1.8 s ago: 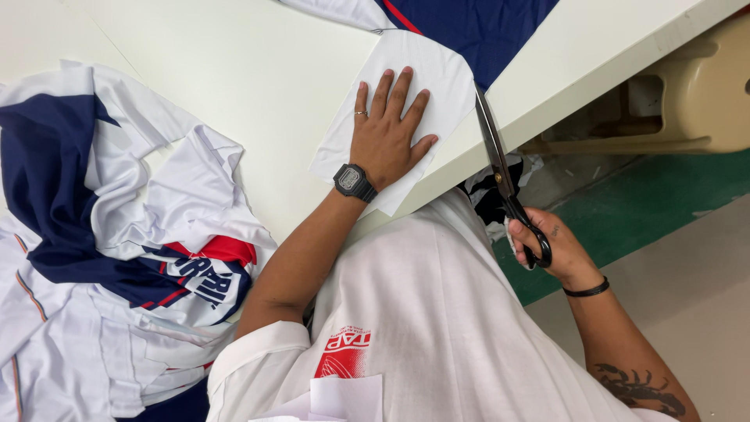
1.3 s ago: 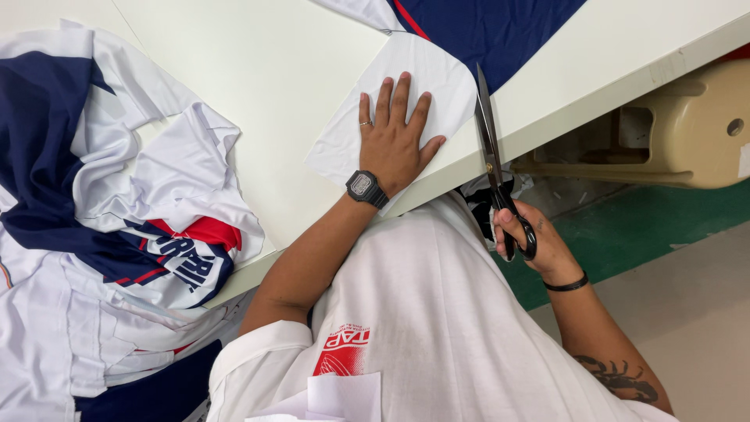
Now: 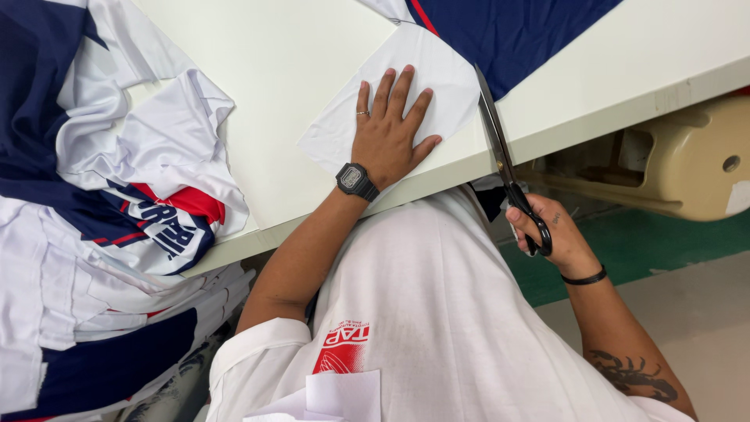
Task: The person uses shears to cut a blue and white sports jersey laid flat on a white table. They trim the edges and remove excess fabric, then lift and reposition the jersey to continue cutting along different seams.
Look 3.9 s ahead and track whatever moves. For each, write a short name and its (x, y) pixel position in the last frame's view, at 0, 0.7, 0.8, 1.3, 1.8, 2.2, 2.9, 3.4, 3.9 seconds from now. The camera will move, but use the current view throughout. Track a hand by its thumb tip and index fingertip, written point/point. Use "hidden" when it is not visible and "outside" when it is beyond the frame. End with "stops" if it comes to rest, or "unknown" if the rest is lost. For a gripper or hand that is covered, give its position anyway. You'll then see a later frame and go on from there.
black tailor's shears: (506, 173) (531, 157) (532, 155) (545, 153) (554, 149) (542, 135) (540, 134) (539, 136) (527, 118)
left hand: (438, 137)/(427, 89) (439, 141)/(428, 94) (440, 140)/(428, 94) (443, 142)/(430, 96) (458, 126)/(415, 88) (459, 124)/(411, 89) stops
right hand: (506, 208)/(516, 223) (542, 200)/(557, 209) (545, 198)/(559, 208) (558, 196)/(575, 202) (580, 194)/(595, 195) (570, 182)/(585, 183) (563, 180)/(586, 181) (563, 179)/(582, 182) (556, 161)/(574, 162)

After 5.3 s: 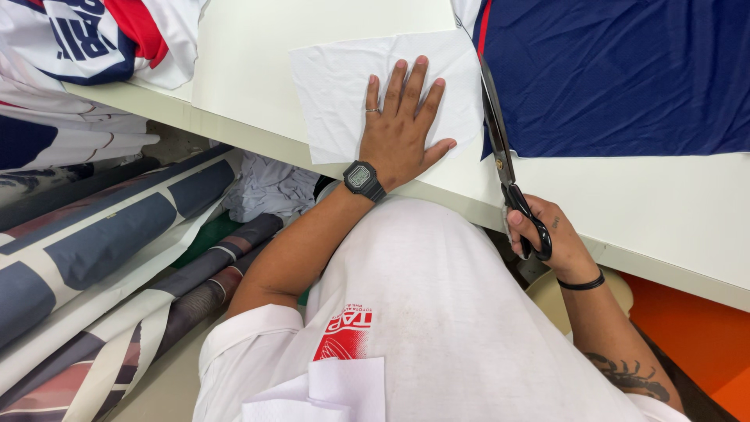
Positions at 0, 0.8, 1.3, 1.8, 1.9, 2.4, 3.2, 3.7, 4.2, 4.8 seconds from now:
black tailor's shears: (504, 164) (518, 154) (526, 135) (529, 125) (531, 123) (542, 113) (558, 84) (563, 71) (567, 60) (567, 48)
left hand: (452, 143)/(441, 78) (455, 140)/(442, 76) (460, 137)/(446, 72) (462, 133)/(449, 69) (462, 133)/(450, 69) (465, 131)/(451, 65) (466, 125)/(452, 59) stops
right hand: (506, 209)/(511, 225) (518, 199)/(530, 212) (538, 181)/(546, 194) (542, 169)/(550, 184) (543, 168)/(552, 183) (558, 158)/(571, 169) (579, 132)/(599, 138) (592, 119)/(610, 123) (602, 105)/(621, 113) (596, 95)/(618, 96)

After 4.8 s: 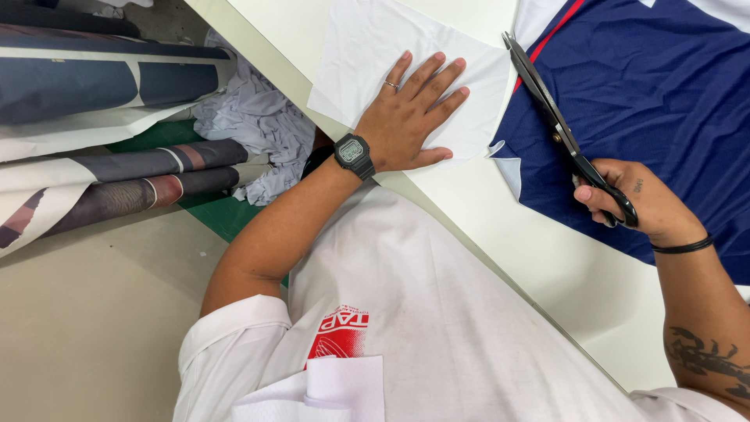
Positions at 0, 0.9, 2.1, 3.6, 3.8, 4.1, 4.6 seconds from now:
black tailor's shears: (566, 137) (566, 143) (644, 265) (682, 319) (623, 397) (680, 366) outside
navy jersey panel with red stripe: (656, 117) (656, 117) (634, 185) outside stops
white fabric offcut: (408, 77) (386, 87) hidden hidden hidden hidden hidden
red, white and navy lettered jersey fabric: outside outside outside (557, 90) (602, 197) (406, 158) outside
left hand: (449, 156)/(467, 89) (433, 133)/(438, 109) (511, 114)/(526, 111) outside outside outside unknown
right hand: (569, 190)/(584, 200) (578, 199)/(587, 204) (587, 270)/(614, 281) (638, 289)/(654, 306) (629, 332)/(648, 351) unknown

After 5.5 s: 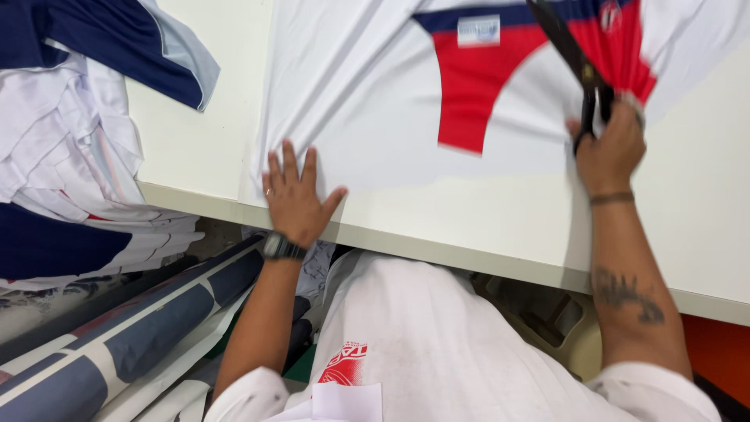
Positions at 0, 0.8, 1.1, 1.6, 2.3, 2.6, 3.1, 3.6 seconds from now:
black tailor's shears: (587, 75) (680, 2) (604, 90) (603, 158) (597, 149) (613, 151) (584, 148) (616, 209)
red, white and navy lettered jersey fabric: (475, 64) (479, 44) (464, 62) (456, 72) (441, 48) (455, 22) (448, 63) (454, 96)
left hand: (343, 188)/(308, 145) outside (326, 93)/(281, 62) (397, 100)/(372, 51) outside outside (368, 164)/(349, 122) (364, 195)/(345, 158)
right hand: (571, 125)/(613, 108) (624, 40)/(676, 19) (578, 128)/(623, 121) (573, 199)/(619, 197) (569, 180)/(615, 176) (564, 182)/(615, 183) (561, 184)/(608, 175) (570, 242)/(593, 239)

